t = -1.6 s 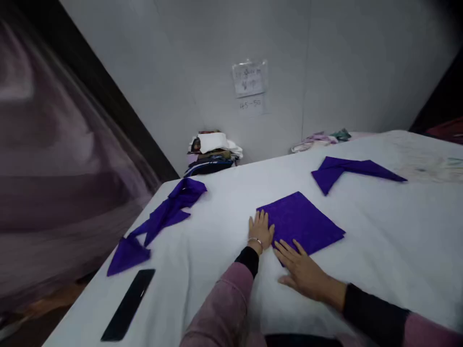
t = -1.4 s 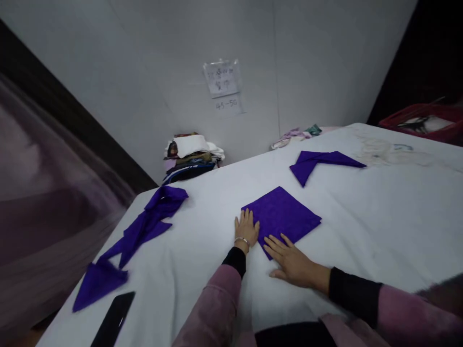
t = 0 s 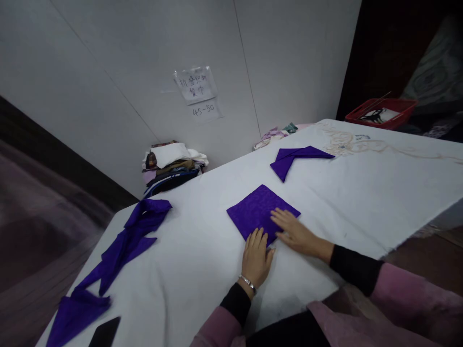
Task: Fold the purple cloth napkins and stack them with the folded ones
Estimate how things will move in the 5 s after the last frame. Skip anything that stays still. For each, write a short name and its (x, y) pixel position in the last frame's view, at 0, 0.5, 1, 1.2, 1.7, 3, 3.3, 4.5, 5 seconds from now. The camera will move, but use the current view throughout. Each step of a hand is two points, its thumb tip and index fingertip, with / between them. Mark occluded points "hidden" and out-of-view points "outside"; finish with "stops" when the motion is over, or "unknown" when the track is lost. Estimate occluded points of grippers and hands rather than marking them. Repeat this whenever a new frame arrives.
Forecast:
square folded purple cloth napkin: (263, 214) (263, 214) (263, 214) (263, 214) (263, 214) (257, 231) (255, 239) stops
left hand: (270, 250)/(269, 234) (277, 249)/(273, 229) (281, 250)/(266, 228) (280, 250)/(267, 228) (284, 252)/(266, 227) (225, 238)/(221, 228) (218, 257)/(213, 244) (229, 240)/(221, 230) (252, 241)/(242, 226)
right hand: (278, 233)/(269, 217) (252, 250)/(247, 228) (284, 220)/(280, 204) (277, 219)/(275, 200) (263, 229)/(259, 213) (267, 244)/(255, 226) (262, 251)/(247, 232) (264, 269)/(259, 245) (266, 270)/(260, 245)

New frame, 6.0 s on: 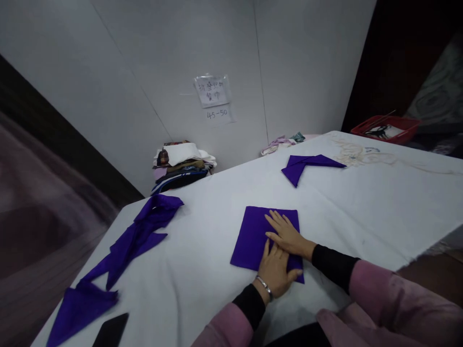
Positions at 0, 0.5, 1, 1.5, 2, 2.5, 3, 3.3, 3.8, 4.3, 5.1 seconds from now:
square folded purple cloth napkin: (269, 239) (269, 239) (269, 239) (269, 239) (274, 241) (272, 241) (248, 236) stops
left hand: (299, 270)/(293, 242) (305, 283)/(300, 252) (307, 283)/(301, 252) (311, 287)/(302, 253) (243, 248)/(235, 235) (241, 249)/(239, 252) (228, 253)/(223, 242) (237, 251)/(234, 236) (239, 245)/(231, 234) (240, 244)/(231, 234) (234, 241)/(224, 231)
right hand: (267, 234)/(264, 216) (274, 222)/(270, 206) (275, 202)/(276, 192) (280, 209)/(280, 198) (293, 217)/(291, 210) (291, 214)/(289, 213) (249, 209)/(246, 198) (236, 249)/(232, 235) (258, 244)/(257, 224) (261, 253)/(259, 227) (256, 270)/(250, 246)

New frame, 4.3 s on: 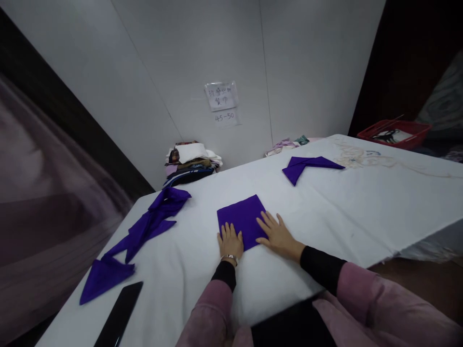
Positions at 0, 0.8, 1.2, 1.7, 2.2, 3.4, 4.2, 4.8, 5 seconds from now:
left hand: (239, 232)/(231, 224) (234, 229)/(225, 220) (243, 228)/(235, 220) (278, 239)/(267, 220) (279, 242)/(270, 222) (243, 244)/(230, 233) (231, 259)/(227, 248) (259, 272)/(244, 249) (258, 271)/(243, 249)
right hand: (257, 239)/(256, 218) (251, 254)/(248, 235) (251, 254)/(247, 235) (247, 213)/(248, 202) unknown

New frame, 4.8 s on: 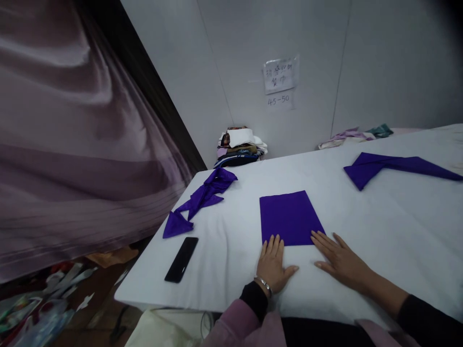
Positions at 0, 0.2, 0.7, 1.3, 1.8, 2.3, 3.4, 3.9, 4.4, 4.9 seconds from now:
square folded purple cloth napkin: (289, 218) (289, 218) (289, 218) (289, 218) (288, 218) (292, 222) (306, 229) (311, 234) (308, 236) (308, 236)
left hand: (298, 268)/(284, 240) (297, 266)/(283, 240) (320, 260)/(306, 231) (333, 261)/(322, 233) (268, 225)/(262, 216) unknown
right hand: (318, 264)/(310, 238) (327, 262)/(318, 237) (299, 217)/(299, 203) (297, 208)/(297, 196) (314, 248)/(306, 229) (331, 225)/(317, 222) (328, 205)/(328, 196) (302, 221)/(298, 209) (285, 256)/(280, 236) (312, 241)/(311, 222)

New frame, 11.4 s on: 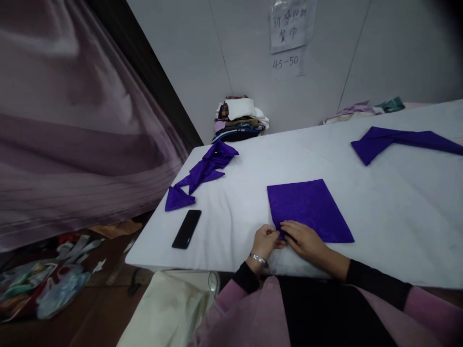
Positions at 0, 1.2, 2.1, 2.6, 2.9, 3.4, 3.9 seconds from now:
left hand: (281, 232)/(275, 233) (281, 230)/(271, 220) (269, 212)/(268, 208) (272, 188)/(272, 187) (271, 186)/(271, 187) (275, 190)/(272, 187) (274, 193)/(268, 186)
right hand: (288, 235)/(279, 230) (313, 229)/(309, 213) (316, 196)/(312, 183) (322, 180)/(317, 179) (321, 183)/(315, 182) stops

